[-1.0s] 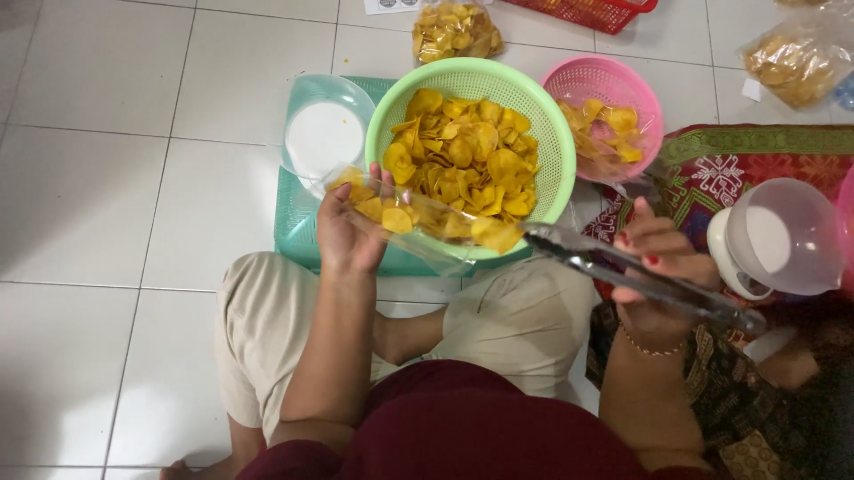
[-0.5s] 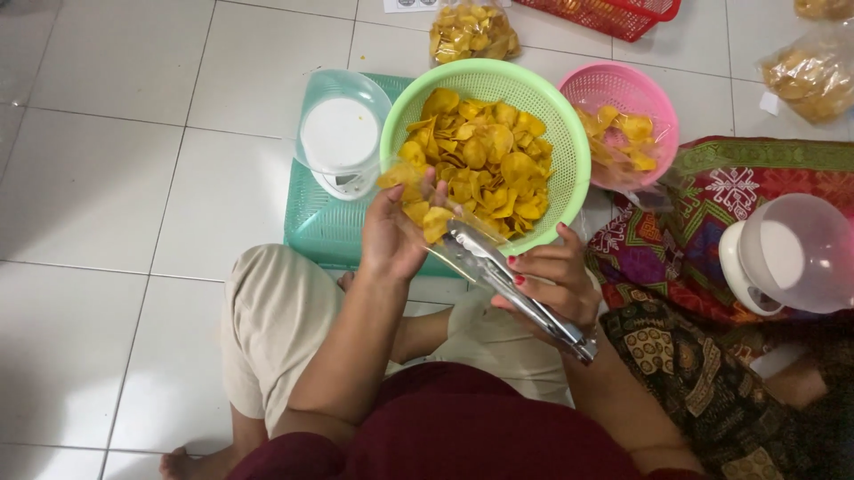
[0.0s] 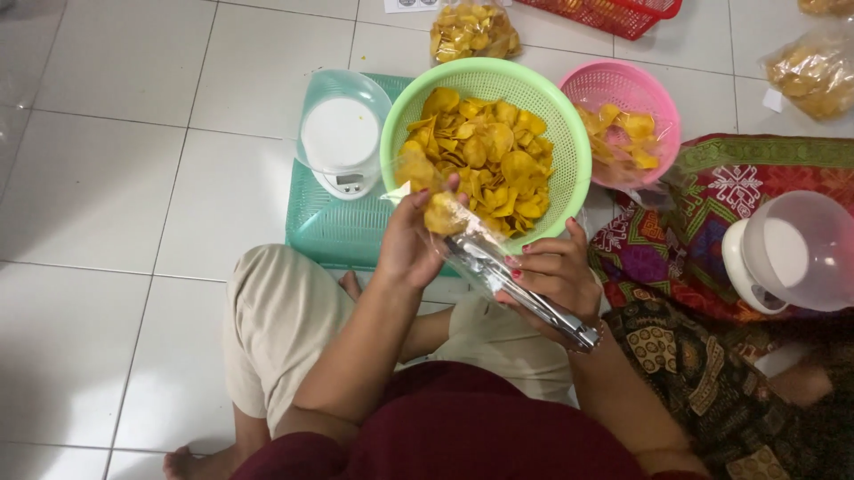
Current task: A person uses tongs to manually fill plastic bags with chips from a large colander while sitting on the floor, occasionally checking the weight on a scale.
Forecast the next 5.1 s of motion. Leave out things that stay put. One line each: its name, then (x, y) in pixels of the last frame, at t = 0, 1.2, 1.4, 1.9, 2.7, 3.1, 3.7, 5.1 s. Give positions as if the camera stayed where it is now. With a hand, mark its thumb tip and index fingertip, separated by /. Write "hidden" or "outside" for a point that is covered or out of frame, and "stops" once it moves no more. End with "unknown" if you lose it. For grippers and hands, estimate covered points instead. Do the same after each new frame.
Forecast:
metal tongs: (520, 289) (581, 286) (579, 289) (577, 290) (594, 287) (586, 282) (593, 280) (586, 288)
left hand: (428, 194)/(445, 179) (432, 187)/(441, 173) (423, 181)/(435, 169) (433, 188)/(438, 168) (425, 188)/(441, 164) (451, 208)/(425, 159) (422, 194)/(420, 162) (354, 178)/(366, 150)
right hand: (495, 291)/(512, 278) (539, 297)/(574, 272) (548, 294)/(571, 279) (545, 297)/(571, 277) (561, 289)/(586, 273) (558, 291)/(588, 269) (561, 284)/(585, 267) (567, 300)/(581, 276)

